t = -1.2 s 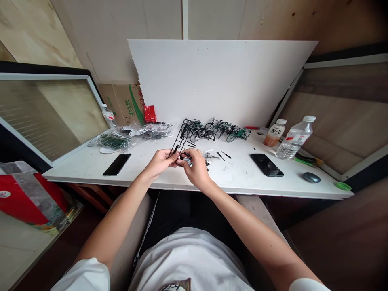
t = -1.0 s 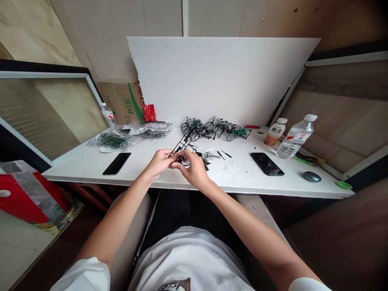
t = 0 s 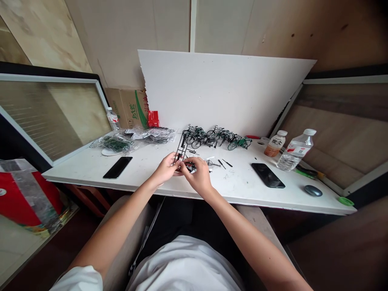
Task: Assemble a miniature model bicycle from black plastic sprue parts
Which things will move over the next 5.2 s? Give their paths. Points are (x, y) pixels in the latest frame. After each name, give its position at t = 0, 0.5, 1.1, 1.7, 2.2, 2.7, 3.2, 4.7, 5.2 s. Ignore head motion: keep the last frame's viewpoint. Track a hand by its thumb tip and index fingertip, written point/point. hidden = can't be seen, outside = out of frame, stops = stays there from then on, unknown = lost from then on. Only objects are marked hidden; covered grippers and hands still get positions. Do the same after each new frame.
black plastic sprue frame: (182, 147) (180, 149) (171, 146) (168, 144) (174, 148) (172, 145) (180, 151) (167, 142) (169, 144)
small black handlebar part: hidden hidden hidden hidden hidden hidden hidden (179, 157) (190, 154)
left hand: (186, 160)/(183, 160) (185, 158)/(183, 163) (182, 156)/(177, 158) (178, 153)/(176, 152) (180, 153)/(177, 154) (178, 153)/(178, 152) (182, 156)/(182, 159) (178, 154)/(172, 153) (179, 154)/(175, 155)
right hand: (182, 164)/(183, 164) (182, 165)/(181, 167) (180, 168)/(177, 166) (182, 162)/(181, 160) (182, 164)/(179, 165) (183, 162)/(182, 160) (185, 165)/(182, 164) (183, 161)/(182, 159) (193, 155)/(193, 155)

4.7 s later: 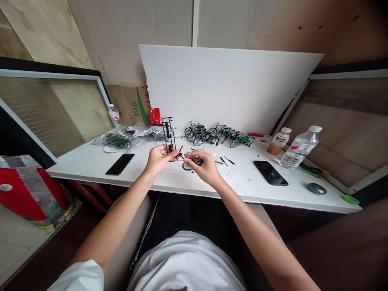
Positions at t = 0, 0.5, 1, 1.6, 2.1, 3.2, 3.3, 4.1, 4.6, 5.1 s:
black plastic sprue frame: (169, 138) (172, 140) (183, 153) (189, 163) (192, 163) (190, 166) (190, 165) (190, 167) (188, 165) (187, 163)
small black handlebar part: (181, 154) (193, 151) hidden hidden hidden hidden hidden hidden hidden hidden
left hand: (181, 150)/(175, 150) (181, 151)/(177, 152) (186, 156)/(184, 159) (190, 160)/(188, 156) (194, 164)/(189, 163) (193, 164)/(191, 162) (193, 165)/(190, 161) (192, 167)/(192, 164) (189, 165)/(189, 161) (189, 163)/(186, 158)
right hand: (185, 158)/(185, 156) (195, 152)/(195, 152) (200, 153)/(198, 156) (193, 152)/(195, 160) (190, 154)/(190, 156) (190, 160)/(193, 156) (190, 160)/(193, 156) (194, 167)/(195, 161) (190, 167)/(194, 161) (189, 165)/(195, 161)

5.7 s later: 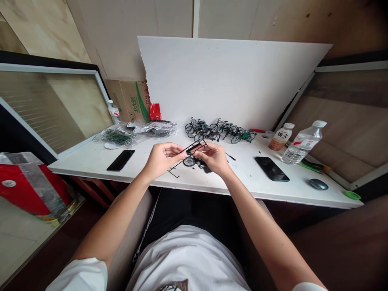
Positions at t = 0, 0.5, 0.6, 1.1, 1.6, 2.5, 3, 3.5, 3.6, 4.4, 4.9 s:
black plastic sprue frame: (187, 154) (183, 151) (182, 150) (188, 150) (189, 149) (188, 160) (185, 158) (186, 159) (186, 159) (186, 157) (187, 162)
left hand: (188, 155)/(184, 151) (186, 149)/(179, 144) (185, 149)/(179, 144) (188, 154)/(186, 144) (192, 155)/(184, 140) (193, 161)/(188, 156) (190, 161)/(187, 157) (191, 160)/(186, 158) (192, 160)/(186, 158) (189, 150)/(188, 153) (191, 153)/(186, 152)
right hand: (193, 152)/(195, 149) (190, 150)/(188, 151) (187, 151)/(186, 150) (189, 149)/(186, 151) (191, 148)/(190, 153) (188, 155)/(193, 149) (186, 154)/(186, 155) stops

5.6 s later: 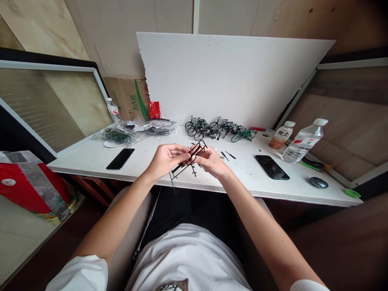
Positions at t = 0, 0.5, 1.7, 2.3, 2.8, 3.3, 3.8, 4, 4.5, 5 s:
left hand: (194, 156)/(190, 152) (192, 160)/(191, 154) (187, 153)/(180, 143) (187, 153)/(183, 144) (188, 153)/(188, 143) (189, 156)/(189, 148) (190, 156)/(191, 148) (190, 156)/(191, 149) (190, 152)/(187, 147) (190, 151)/(187, 156)
right hand: (192, 159)/(191, 157) (191, 162)/(192, 159) (189, 155)/(190, 151) (191, 155)/(192, 152) (193, 154)/(193, 153) (190, 154)/(193, 153) (191, 151)/(192, 154) stops

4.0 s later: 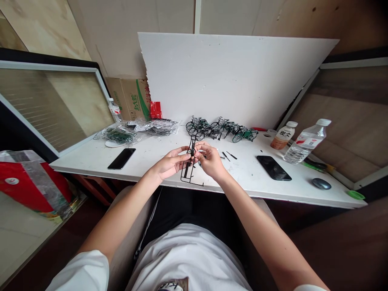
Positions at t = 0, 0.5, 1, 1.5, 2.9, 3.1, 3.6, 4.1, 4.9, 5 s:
black plastic sprue frame: (190, 160) (186, 155) (188, 157) (186, 154) (188, 164) (182, 167) (180, 170) (176, 167) (178, 155) (179, 156)
left hand: (191, 156)/(192, 149) (191, 152)/(188, 148) (191, 151)/(188, 156) (187, 148)/(185, 153) (192, 154)/(192, 150) (191, 150)/(193, 149) (193, 149)/(193, 157) (185, 142)/(189, 150) (190, 152)/(193, 152) (192, 154)/(194, 155)
right hand: (191, 151)/(193, 155) (189, 150)/(191, 151) (189, 150)/(190, 155) (193, 149)/(193, 155) (198, 146)/(198, 148) (194, 149)/(192, 152) (196, 153)/(193, 158) (192, 150)/(191, 151) (194, 153)/(185, 154) (196, 151)/(188, 154)

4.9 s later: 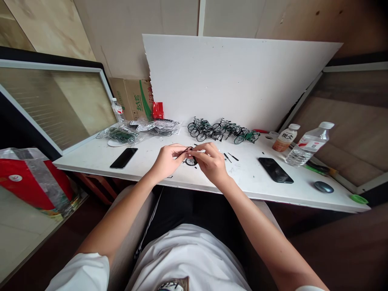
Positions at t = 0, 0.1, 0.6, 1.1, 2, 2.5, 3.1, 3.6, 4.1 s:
black plastic sprue frame: (181, 155) (181, 156) (180, 151) (180, 161) (184, 148) (180, 148) (180, 147) (179, 146) (183, 152)
left hand: (192, 153)/(195, 152) (194, 155)/(196, 155) (189, 149)/(190, 146) (183, 145)/(179, 143) (190, 149)/(188, 151) (188, 146)/(185, 147) (190, 148)/(187, 148) (189, 148)/(187, 148) (192, 152)/(190, 152)
right hand: (196, 153)/(188, 154) (199, 152)/(191, 154) (211, 139)/(212, 145) (205, 147)/(205, 155) (189, 158)/(193, 154) (194, 152)/(193, 152) (193, 155)/(188, 151) (191, 154)/(191, 153) (191, 155)/(193, 155)

